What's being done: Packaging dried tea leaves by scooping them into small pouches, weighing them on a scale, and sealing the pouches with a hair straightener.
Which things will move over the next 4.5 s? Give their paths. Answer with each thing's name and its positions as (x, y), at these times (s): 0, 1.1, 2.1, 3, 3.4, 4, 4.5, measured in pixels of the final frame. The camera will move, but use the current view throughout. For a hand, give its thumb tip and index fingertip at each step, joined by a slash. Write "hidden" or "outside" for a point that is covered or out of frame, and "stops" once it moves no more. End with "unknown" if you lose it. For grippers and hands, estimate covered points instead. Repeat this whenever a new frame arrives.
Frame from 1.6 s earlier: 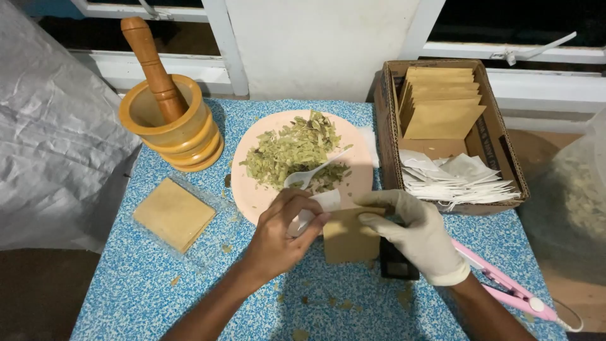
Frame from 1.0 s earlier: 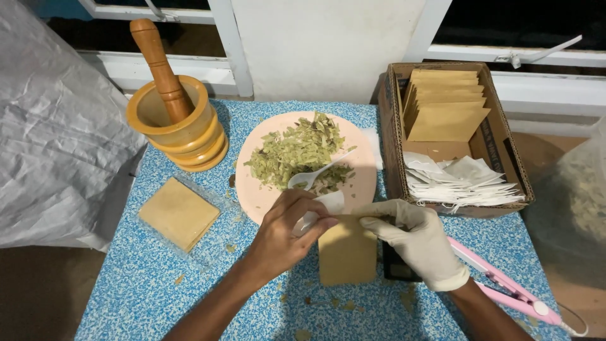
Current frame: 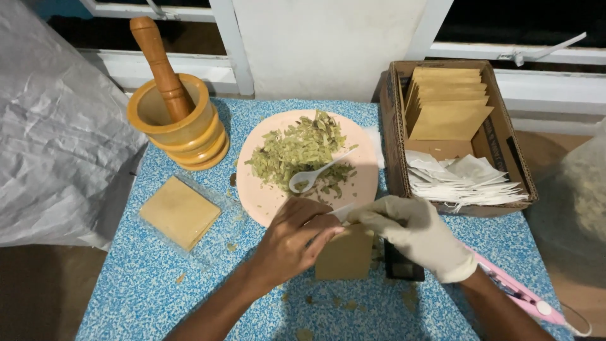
brown kraft paper pouch: (344, 253) (344, 266) (331, 204) (315, 196) (334, 184) (338, 191) (337, 194)
white filled tea bag: (339, 214) (342, 223) (312, 220) (315, 225) (316, 205) (290, 181) (288, 180)
left hand: (339, 231)/(336, 227) (345, 241)/(344, 237) (339, 218)/(338, 213) (332, 222)/(328, 217) (321, 210)/(320, 214) (299, 190)/(298, 193) (293, 184)/(298, 189)
right hand: (362, 216)/(348, 219) (357, 231)/(369, 242) (341, 228)/(350, 220) (347, 220)/(344, 209) (340, 221)/(357, 223) (376, 200)/(380, 184) (369, 195)/(372, 188)

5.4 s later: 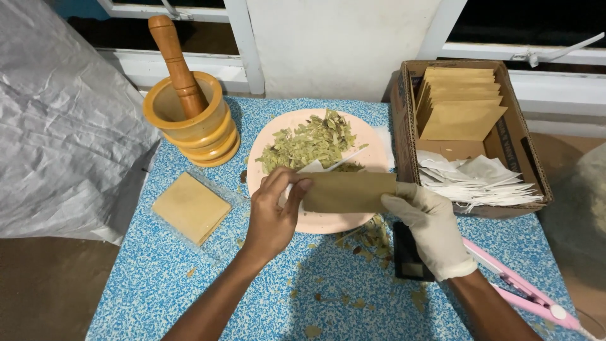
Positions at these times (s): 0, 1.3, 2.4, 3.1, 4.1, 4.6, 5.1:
brown kraft paper pouch: (348, 192) (354, 186) (339, 216) (339, 215) (341, 218) (344, 220) (363, 190)
white filled tea bag: (303, 173) (292, 197) (344, 180) (345, 182) (349, 187) (351, 187) (308, 171)
left hand: (306, 181)/(310, 185) (315, 187)/(313, 193) (355, 253)/(340, 183) (354, 248)/(338, 189) (355, 251)/(343, 194) (357, 257)/(345, 190) (320, 196)/(314, 176)
right hand: (379, 198)/(377, 187) (368, 205)/(369, 189) (374, 246)/(350, 224) (371, 227)/(355, 199) (366, 241)/(362, 229) (356, 228)/(342, 206) (383, 196)/(376, 183)

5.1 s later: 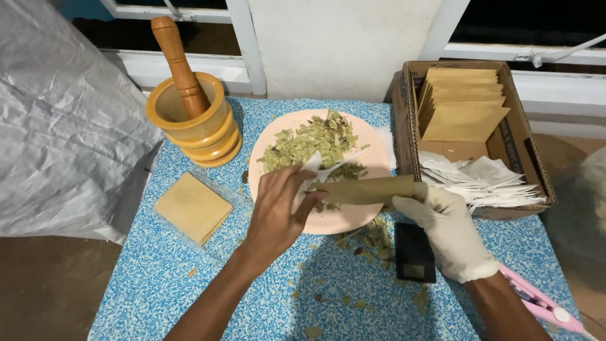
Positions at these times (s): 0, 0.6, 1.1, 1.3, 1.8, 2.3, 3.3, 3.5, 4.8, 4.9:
brown kraft paper pouch: (364, 190) (361, 198) (358, 198) (362, 189) (366, 195) (368, 193) (373, 203) (374, 200) (356, 215) (357, 215)
white filled tea bag: (309, 171) (316, 181) (314, 179) (302, 190) (320, 178) (310, 188) stops
left hand: (322, 196)/(315, 176) (317, 194)/(316, 194) (312, 189)/(314, 190) (315, 193)/(317, 191) (318, 198)/(321, 194) (322, 199)/(322, 196) (328, 205)/(325, 202) (326, 203)/(325, 201) (313, 194)/(316, 195) (315, 196)/(317, 195)
right hand: (384, 196)/(377, 184) (374, 215)/(363, 193) (382, 230)/(375, 205) (385, 220)/(375, 191) (381, 204)/(373, 189) (375, 223)/(374, 185) (383, 239)/(372, 209) (390, 235)/(375, 206) (393, 260)/(368, 223) (388, 257)/(365, 222)

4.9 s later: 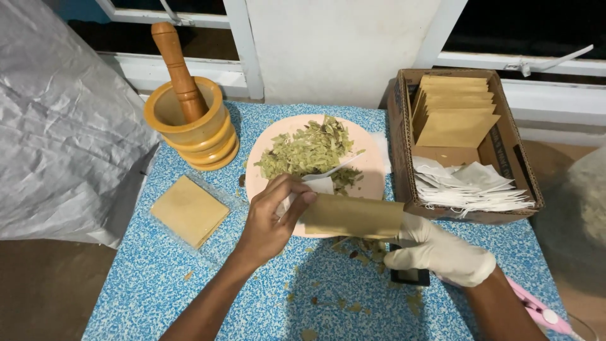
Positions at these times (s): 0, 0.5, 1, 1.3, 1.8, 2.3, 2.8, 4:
brown kraft paper pouch: (353, 217) (367, 197) (355, 214) (350, 235) (346, 237) (348, 249) (341, 233) (330, 215)
white filled tea bag: (311, 189) (305, 190) (301, 163) (346, 181) (354, 203) (363, 214) (389, 193) (375, 211)
left hand: (312, 198)/(314, 197) (318, 208)/(320, 201) (317, 204)/(308, 164) (354, 266)/(348, 186) (349, 261)/(351, 207) (355, 277)/(363, 217) (354, 257)/(345, 199) (351, 243)/(326, 183)
right hand: (383, 259)/(361, 224) (397, 241)/(375, 205) (395, 259)/(369, 229) (373, 267)/(345, 232) (374, 274)/(333, 235) (367, 228)/(378, 183) (391, 204)/(401, 172) (366, 224)/(362, 202)

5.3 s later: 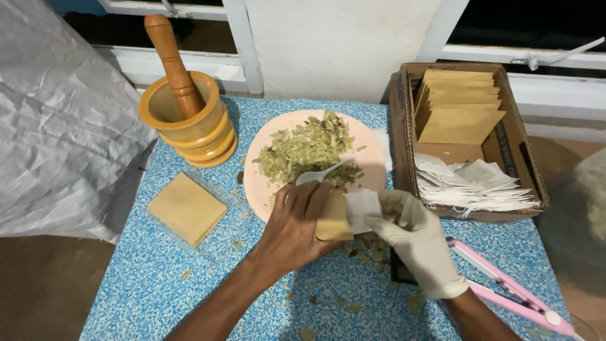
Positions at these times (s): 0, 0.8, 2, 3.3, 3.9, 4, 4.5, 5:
brown kraft paper pouch: (330, 219) (335, 221) (332, 235) (341, 244) (340, 244) (341, 244) (344, 252) (341, 246)
white filled tea bag: (361, 211) (359, 217) (355, 233) hidden hidden hidden hidden hidden
left hand: (353, 248)/(328, 185) (355, 251)/(333, 189) (351, 274)/(346, 200) (358, 283)/(353, 207) (360, 285)/(351, 208) (358, 286)/(353, 208) (357, 293)/(358, 215) (357, 287)/(355, 208)
right hand: (371, 222)/(372, 201) (361, 225)/(364, 202) (364, 236)/(353, 229) (376, 262)/(382, 275) (366, 237)/(367, 235) (366, 242)/(365, 241) (362, 261)/(383, 284) (398, 244)/(360, 243)

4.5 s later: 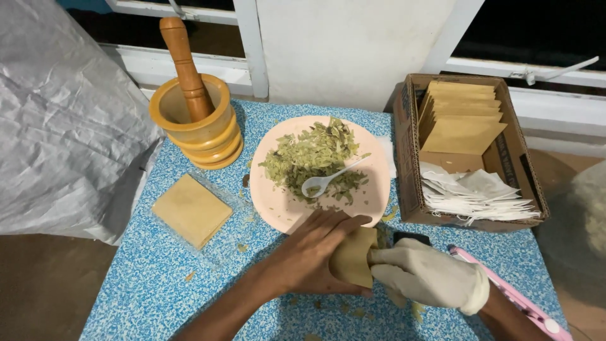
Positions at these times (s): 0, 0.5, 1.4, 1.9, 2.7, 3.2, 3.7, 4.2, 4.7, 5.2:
brown kraft paper pouch: (352, 258) (349, 252) (350, 226) (354, 235) (360, 252) (357, 246) (360, 247) (358, 244) stops
left hand: (365, 299)/(366, 221) (366, 292)/(362, 215) (370, 284)/(350, 187) (351, 230)/(341, 217) (350, 228)/(344, 241) (349, 226)/(348, 224) (349, 227)/(354, 217) (349, 226)/(351, 221) (350, 227)/(352, 224) (348, 225)/(345, 226)
right hand: (370, 267)/(390, 290) (406, 251)/(367, 249) (353, 246)/(348, 226) (354, 247)/(362, 256) (364, 235)/(355, 226) (369, 230)/(361, 226) (371, 229)/(361, 220) (372, 228)/(364, 225) (374, 230)/(366, 222) (372, 231)/(370, 240)

